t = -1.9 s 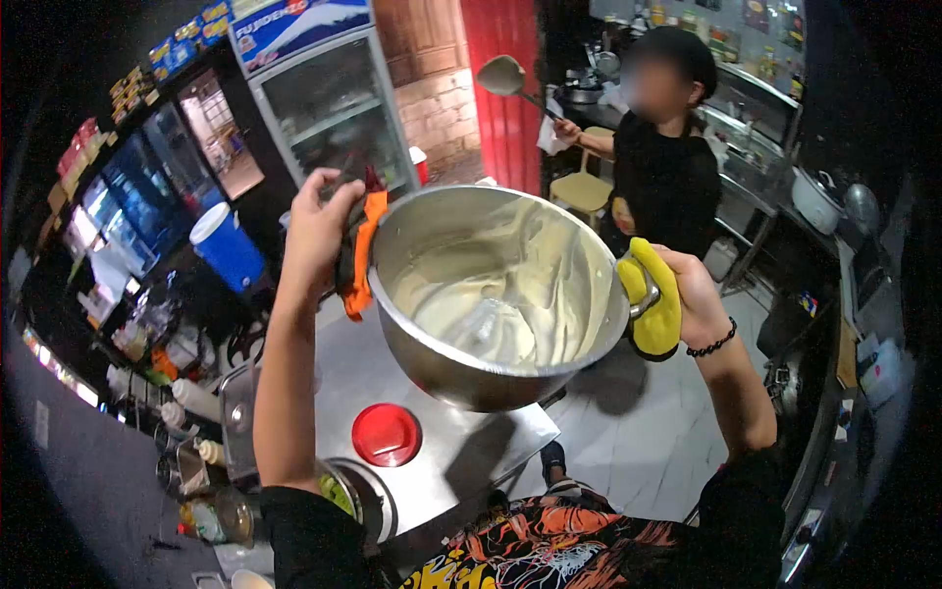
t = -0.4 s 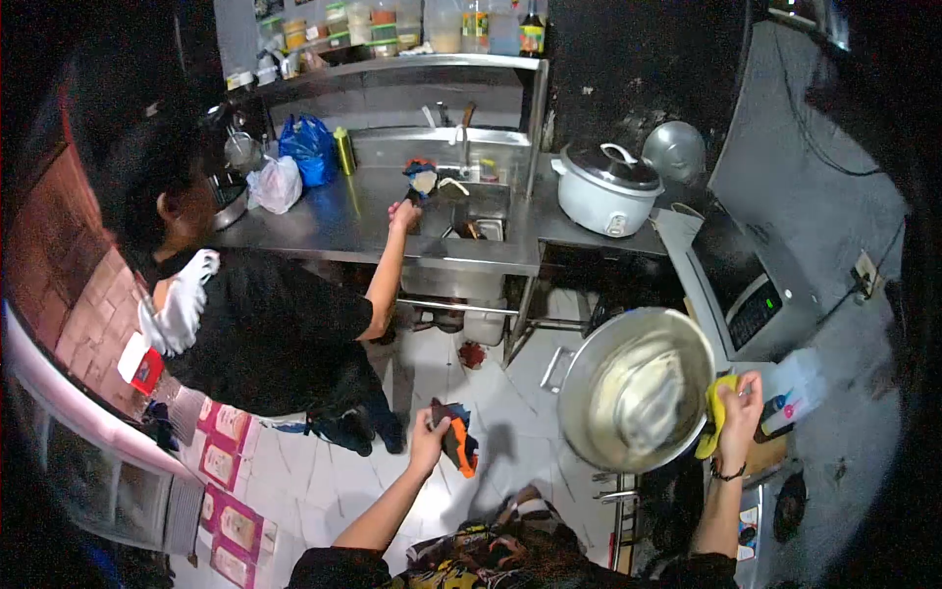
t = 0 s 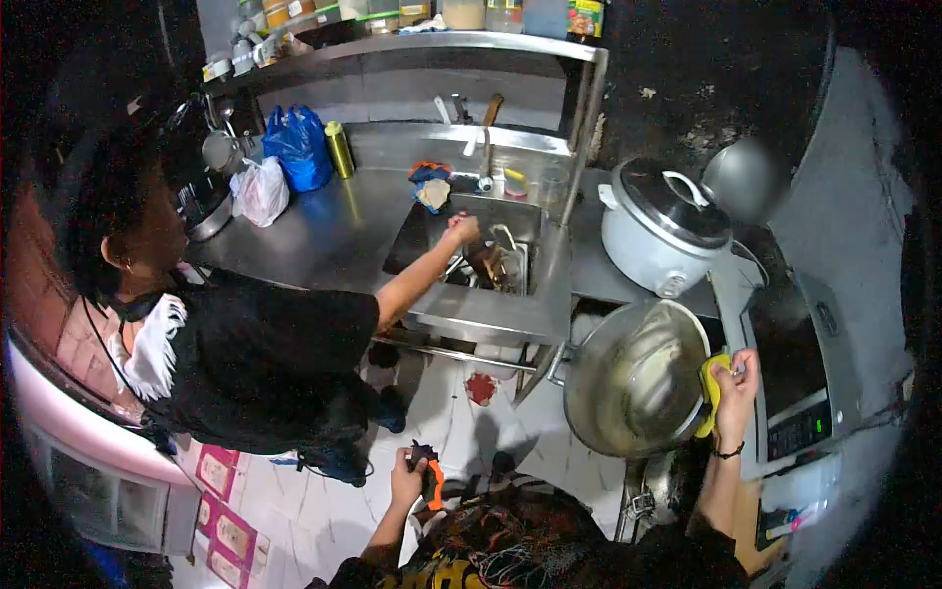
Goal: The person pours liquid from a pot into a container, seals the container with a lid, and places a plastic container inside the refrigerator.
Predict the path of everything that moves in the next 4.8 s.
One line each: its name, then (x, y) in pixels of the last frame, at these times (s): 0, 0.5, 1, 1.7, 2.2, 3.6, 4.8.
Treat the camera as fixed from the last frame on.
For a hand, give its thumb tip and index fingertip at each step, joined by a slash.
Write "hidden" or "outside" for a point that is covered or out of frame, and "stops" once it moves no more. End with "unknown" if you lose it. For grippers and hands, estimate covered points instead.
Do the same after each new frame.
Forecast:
large steel pot: (636, 378) (544, 173) (503, 154) (427, 202) (434, 214) (441, 242) hidden
orange-edged dark potholder: (428, 474) (450, 369) (436, 369) (448, 401) (463, 391) (451, 576) hidden
yellow potholder: (712, 392) (642, 231) (556, 162) (459, 178) (473, 189) (542, 313) hidden
left hand: (426, 453)/(415, 448) (455, 353)/(447, 347) (437, 352)/(429, 349) (438, 389)/(430, 391) (456, 382)/(443, 385) outside unknown
right hand: (716, 365)/(733, 367) (645, 221)/(660, 215) (559, 184)/(571, 179) (451, 188)/(456, 177) (464, 193)/(469, 187) (444, 364)/(437, 352) unknown

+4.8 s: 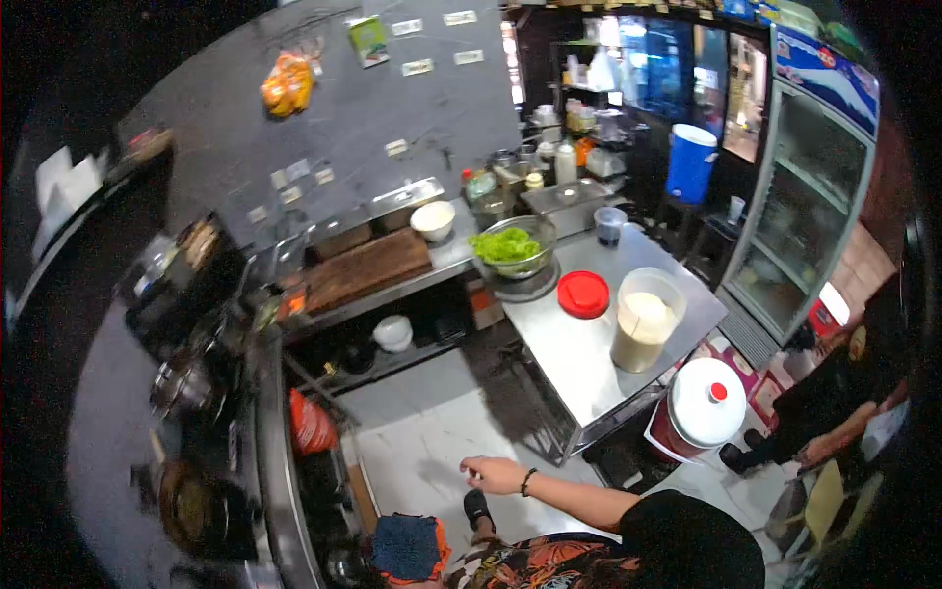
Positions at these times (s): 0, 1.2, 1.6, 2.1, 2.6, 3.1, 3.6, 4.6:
orange-edged dark potholder: (409, 548) (452, 244) stops
red round lid: (583, 293) (583, 293) (583, 293) (582, 290) (583, 243) (653, 263) (643, 266) (641, 244)
left hand: (375, 547)/(386, 522) (453, 258)/(454, 242) (454, 260)/(460, 251) (457, 257)/(460, 255) (518, 282)/(527, 283) (578, 291)/(587, 289) (619, 309)/(652, 271) (617, 304)/(643, 285)
right hand: (474, 480)/(470, 469) (492, 314)/(498, 310) (529, 319)/(535, 325) (587, 314)/(590, 328) (587, 266)/(599, 275) (626, 304)/(629, 294) (655, 289)/(663, 295) (653, 286)/(656, 272)

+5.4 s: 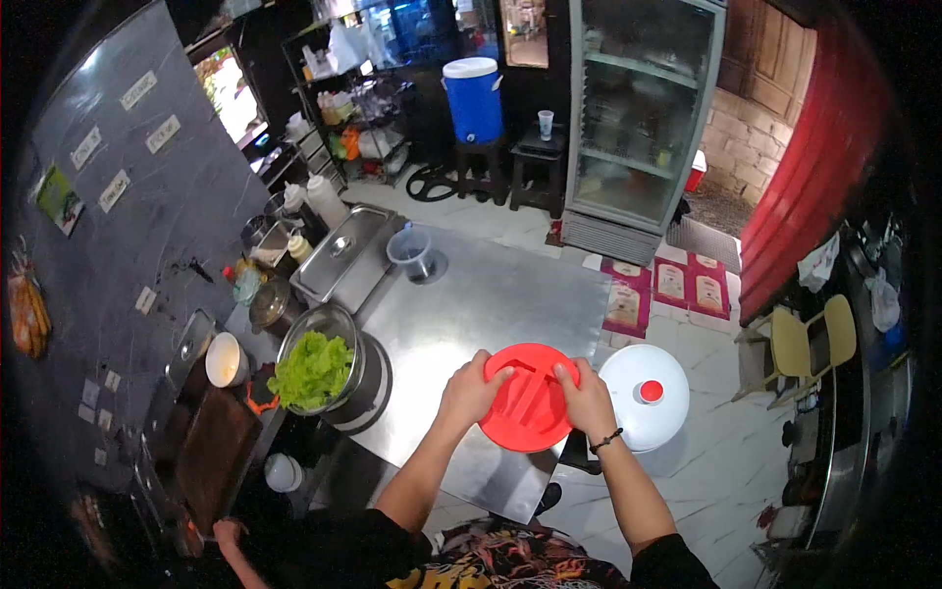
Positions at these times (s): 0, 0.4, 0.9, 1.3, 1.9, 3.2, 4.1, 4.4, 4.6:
red round lid: (527, 396) (515, 404) (480, 402) (490, 394) (534, 351) (540, 169) (507, 93) (514, 86) (520, 87)
tall translucent sauce container: (524, 420) (506, 422) (511, 416) (520, 406) (548, 364) (540, 211) (507, 114) (514, 105) (518, 105)
left hand: (511, 367)/(490, 366) (484, 382)/(468, 385) (453, 408)/(422, 422) (475, 410)/(446, 432) (526, 374)/(522, 382) (544, 189)/(517, 195) (497, 105)/(492, 102) (506, 96)/(501, 93) (512, 97)/(506, 94)
right hand: (561, 364)/(569, 364) (604, 431)/(614, 402) (747, 468)/(749, 447) (772, 438)/(774, 417) (753, 315)/(747, 298) (529, 172)/(530, 184) (530, 104)/(531, 110) (543, 119)/(546, 123) (545, 114)/(555, 120)

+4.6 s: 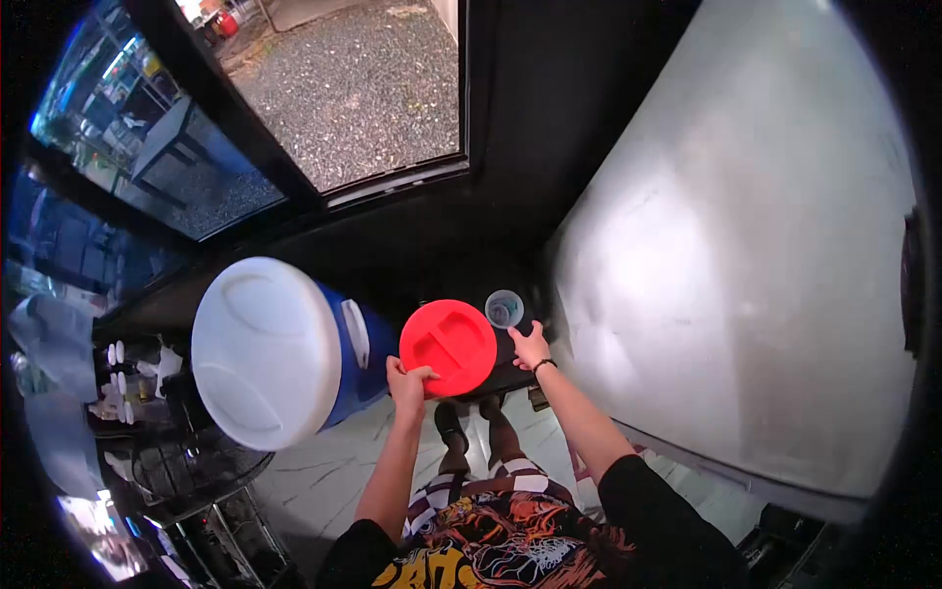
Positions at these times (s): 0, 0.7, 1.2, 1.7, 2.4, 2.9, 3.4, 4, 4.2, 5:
red round lid: (447, 348) (484, 266) (488, 278) stops
tall translucent sauce container: (447, 359) (475, 295) (480, 293) stops
small clear plastic cup: (503, 309) (499, 339) (493, 332) stops
clear plastic tub with dark contents: outside outside outside outside outside outside (701, 579) hidden (888, 357) (867, 352)
glass refrigerator door: (736, 483) (736, 483) (736, 483) (736, 483) (844, 409) (829, 425) (840, 487) (856, 432) stops
left hand: (433, 368)/(406, 363) (465, 289)/(450, 283) (457, 288)/(448, 292) (473, 477)/(484, 463) (714, 454)/(716, 432) (712, 507)/(705, 487) (716, 530)/(728, 508) (648, 457)/(639, 446) (644, 447)/(631, 437) (633, 444)/(619, 434)
right hand: (511, 326)/(530, 319) (508, 340)/(509, 338) (508, 352)/(521, 349) (545, 543)/(552, 544) outside outside (685, 588)/(724, 559) unknown

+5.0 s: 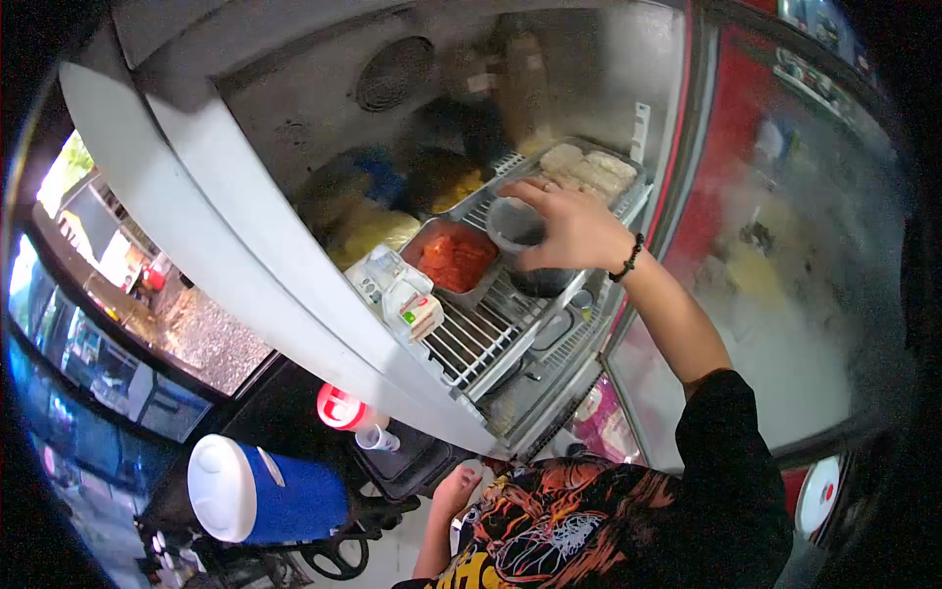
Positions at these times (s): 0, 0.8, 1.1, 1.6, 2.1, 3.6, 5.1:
glass refrigerator door: (780, 265) (780, 265) (737, 352) (636, 459) (453, 557) hidden hidden
left hand: (482, 475)/(470, 472) (452, 517)/(445, 515) outside outside outside outside unknown
right hand: (523, 257)/(514, 191) (606, 332)/(639, 281) (599, 482)/(604, 469) (510, 542)/(512, 531) (364, 580)/(360, 571) (137, 576)/(135, 568) outside

